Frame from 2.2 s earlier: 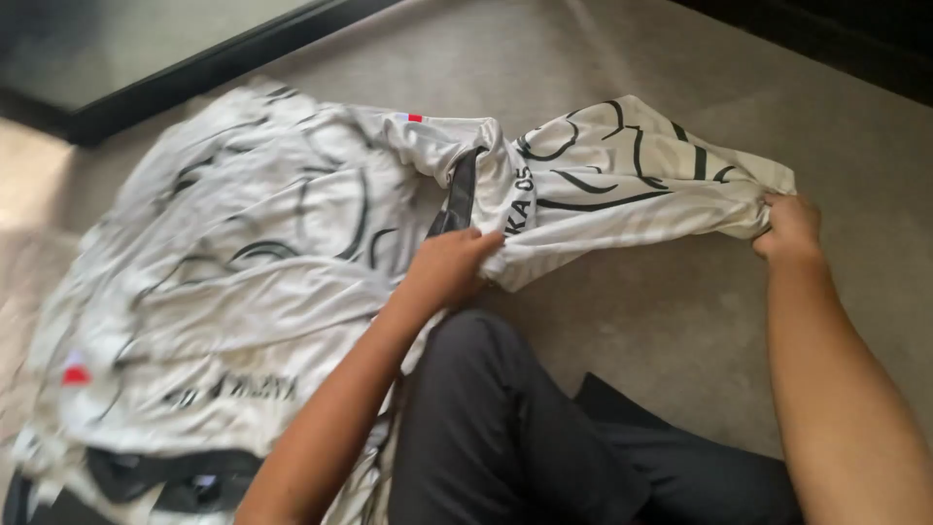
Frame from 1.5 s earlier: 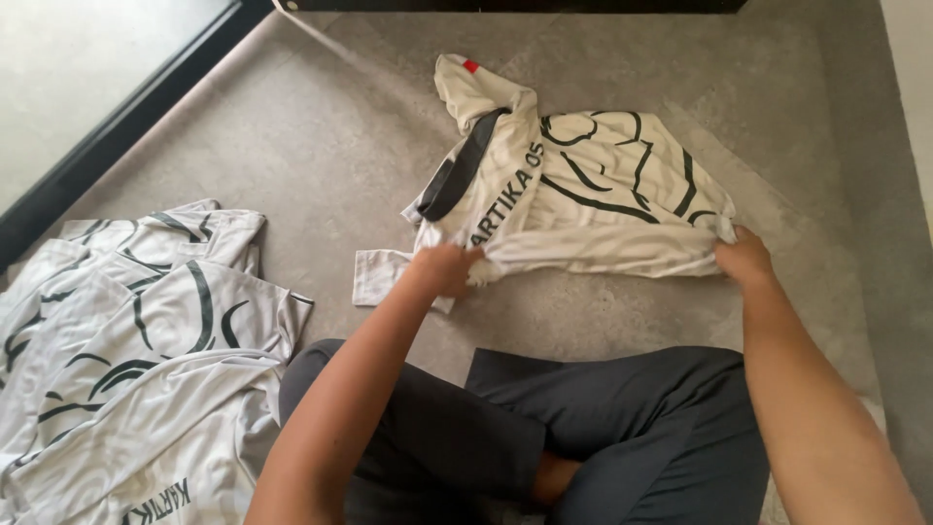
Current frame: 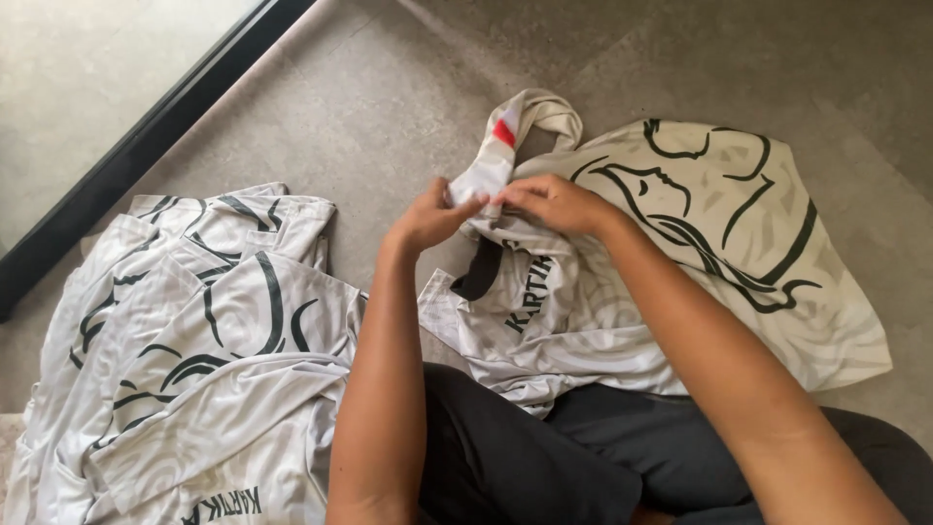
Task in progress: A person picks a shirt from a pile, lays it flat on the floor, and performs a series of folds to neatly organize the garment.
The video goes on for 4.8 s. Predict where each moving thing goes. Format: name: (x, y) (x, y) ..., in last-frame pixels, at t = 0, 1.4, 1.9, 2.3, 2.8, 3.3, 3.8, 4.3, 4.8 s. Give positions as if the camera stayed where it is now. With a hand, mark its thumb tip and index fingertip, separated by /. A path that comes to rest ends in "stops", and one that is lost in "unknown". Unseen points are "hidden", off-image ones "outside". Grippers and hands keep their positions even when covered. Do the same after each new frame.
white patterned shirt with dark collar: (641, 277) (658, 300) (663, 286) (660, 288) (662, 255) (653, 253) (637, 247) (626, 245) (623, 251)
left hand: (483, 193)/(452, 193) (487, 179)/(480, 175) (439, 145)/(403, 103) (459, 208)/(461, 196) (500, 88)/(501, 36) (484, 244)/(459, 248) (464, 232)/(440, 215) (415, 179)/(406, 176) (441, 229)/(439, 221)
right hand: (509, 194)/(496, 204) (761, 238)/(769, 247) (791, 222)/(806, 204) (821, 225)/(821, 206) (881, 145)/(915, 119) (709, 234)/(711, 214) (526, 267)/(531, 236) (524, 246)/(529, 231) (524, 218)/(529, 217)

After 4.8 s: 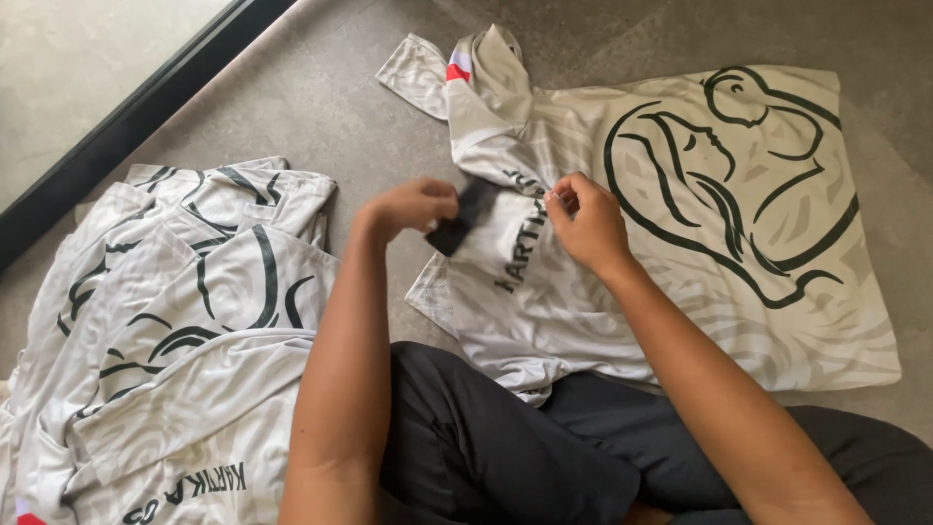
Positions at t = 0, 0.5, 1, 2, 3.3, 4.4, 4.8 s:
white patterned shirt with dark collar: (649, 238) (631, 228) (637, 221) (621, 217) (665, 210) (669, 190) (669, 190)
left hand: (462, 208)/(459, 202) (439, 197)/(421, 202) (446, 225)/(443, 211) (398, 185)/(383, 192) (580, 151)/(550, 105) (544, 238)/(509, 218) (559, 347)/(509, 305)
right hand: (548, 201)/(554, 200) (508, 191)/(508, 183) (473, 145)/(474, 134) (699, 217)/(710, 193) (812, 215)/(847, 177) (767, 254)/(768, 226) (794, 298)/(797, 293)

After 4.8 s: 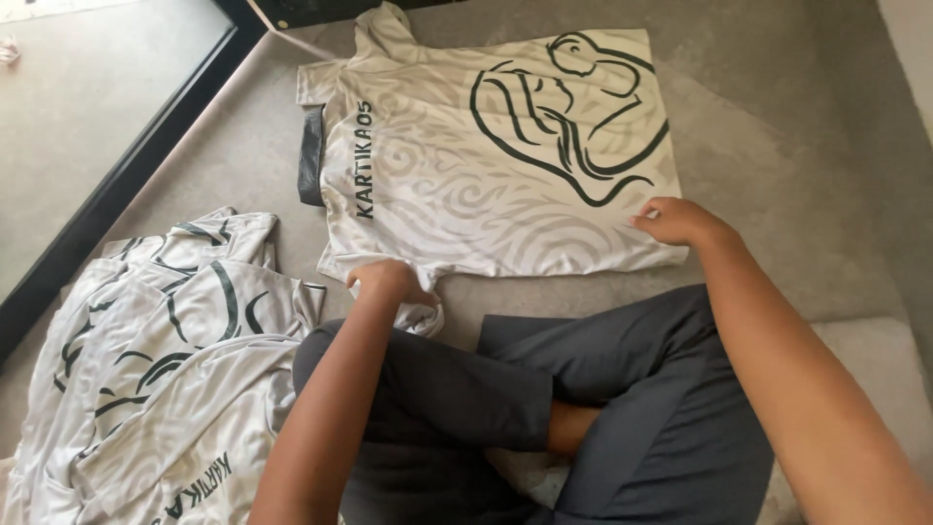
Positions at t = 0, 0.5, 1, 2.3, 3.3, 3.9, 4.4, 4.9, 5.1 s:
left hand: (441, 302)/(401, 282) (416, 313)/(408, 301) (406, 255)/(383, 238) (292, 226)/(274, 229) (359, 259)/(343, 244) (334, 281)/(328, 272) (349, 277)/(335, 263) (346, 284)/(339, 293) (336, 273)/(339, 282)
right hand: (630, 219)/(642, 217) (670, 238)/(697, 227) (680, 213)/(703, 192) (670, 223)/(685, 206) (669, 238)/(670, 224) (680, 250)/(684, 254) (680, 244)/(693, 255) (689, 240)/(697, 226) (686, 245)/(700, 226)

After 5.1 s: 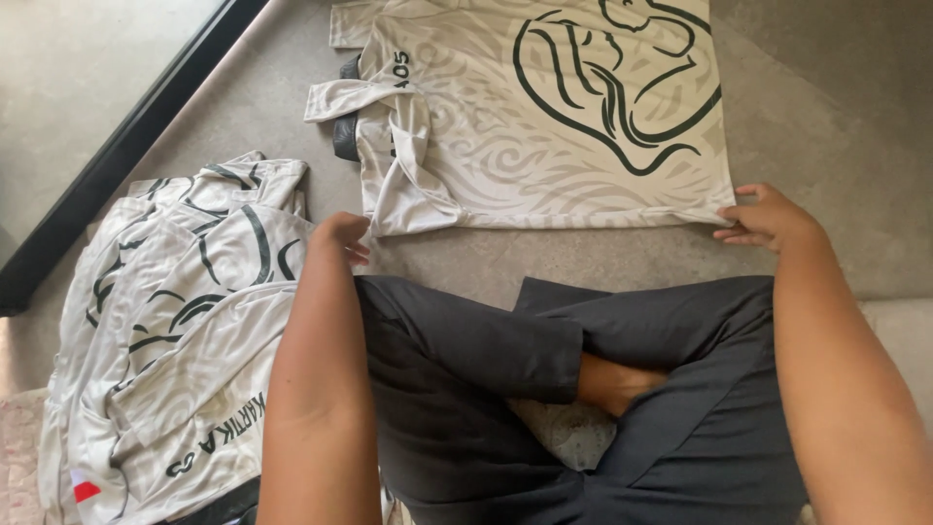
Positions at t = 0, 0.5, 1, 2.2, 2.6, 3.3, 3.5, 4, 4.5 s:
white patterned shirt with dark collar: (539, 102) (527, 111) (530, 119) (538, 111) (533, 118) (516, 109) (521, 109) (522, 105) (537, 100)
left hand: (363, 229)/(365, 240) (359, 234)/(351, 234) (358, 239)/(357, 228) (369, 247)/(356, 220) (374, 252)/(353, 239) (371, 250)/(360, 243) (369, 251)/(363, 245) (368, 263)/(358, 243) (367, 262)/(361, 257)
right hand: (723, 214)/(739, 196) (706, 220)/(715, 228) (719, 226)/(716, 222) (717, 256)/(746, 228) (706, 250)/(751, 230) (597, 251)/(596, 235) (599, 246)/(607, 242) (602, 242)/(604, 237) (601, 237)/(604, 235)

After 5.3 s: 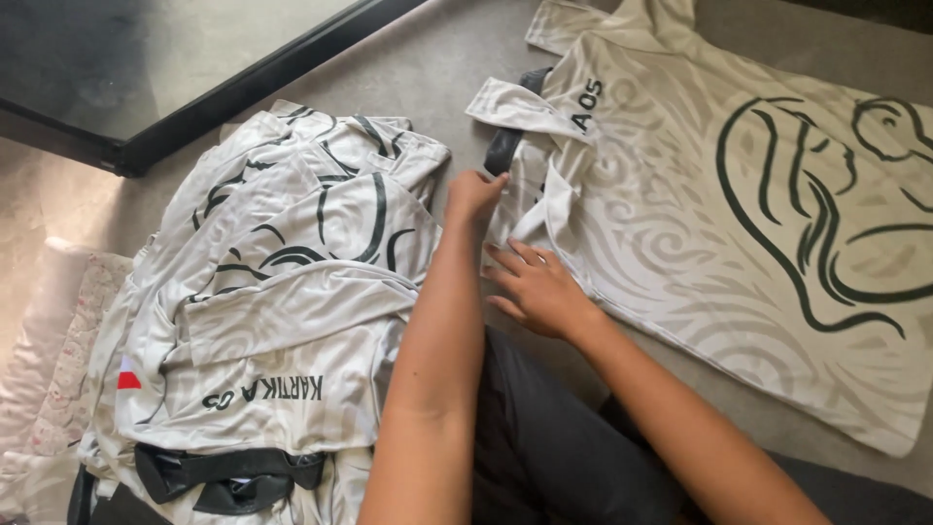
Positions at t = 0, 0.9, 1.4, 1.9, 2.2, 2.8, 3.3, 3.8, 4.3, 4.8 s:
white patterned shirt with dark collar: (729, 201) (704, 194) (710, 202) (692, 211) (708, 215) (716, 233) (738, 226) stops
left hand: (502, 178)/(486, 188) (494, 169)/(487, 171) (496, 163)/(483, 167) (495, 139)/(474, 133) (565, 199)/(565, 161) (508, 175)/(488, 186) (518, 156)/(515, 163) (530, 150)/(518, 146) (522, 163)/(509, 166) (523, 139)/(516, 144)
right hand: (491, 301)/(488, 272) (533, 228)/(570, 192) (504, 268)/(503, 249) (501, 326)/(486, 316) (665, 277)/(666, 269) (881, 314)/(919, 300) (884, 308)/(925, 293) stops

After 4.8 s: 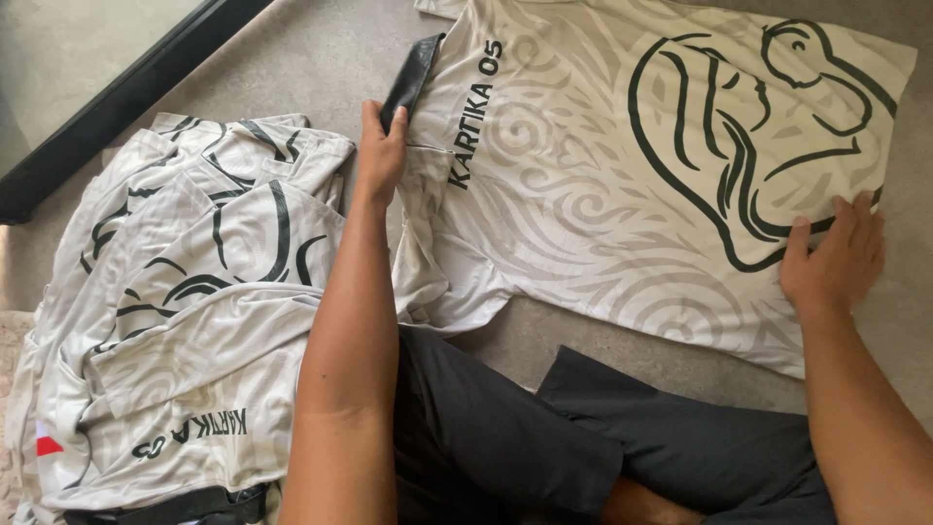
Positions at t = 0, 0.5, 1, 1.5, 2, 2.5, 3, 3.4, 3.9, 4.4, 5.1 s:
white patterned shirt with dark collar: (644, 160) (649, 158) (649, 158) (640, 164) (601, 170) (587, 169) (599, 164) (596, 162) (620, 160) (637, 179) (651, 177)
left hand: (399, 111)/(395, 118) (414, 164)/(425, 122) (425, 147)/(424, 138) (400, 129)/(424, 152) (414, 118)/(416, 133) (425, 109)/(423, 136) (407, 108)/(408, 106) (398, 139)/(381, 118) (442, 159)/(427, 153) (462, 260)/(440, 242) (481, 307)/(462, 269)
right hand: (806, 223)/(845, 204) (810, 225)/(847, 202) (810, 225)/(850, 203) (803, 224)/(843, 212) (429, 184)/(429, 160) (402, 149)/(426, 118) (413, 166)/(417, 116) (438, 197)/(447, 164) (680, 272)/(701, 227) (692, 282)/(728, 244) (736, 350)/(746, 327)

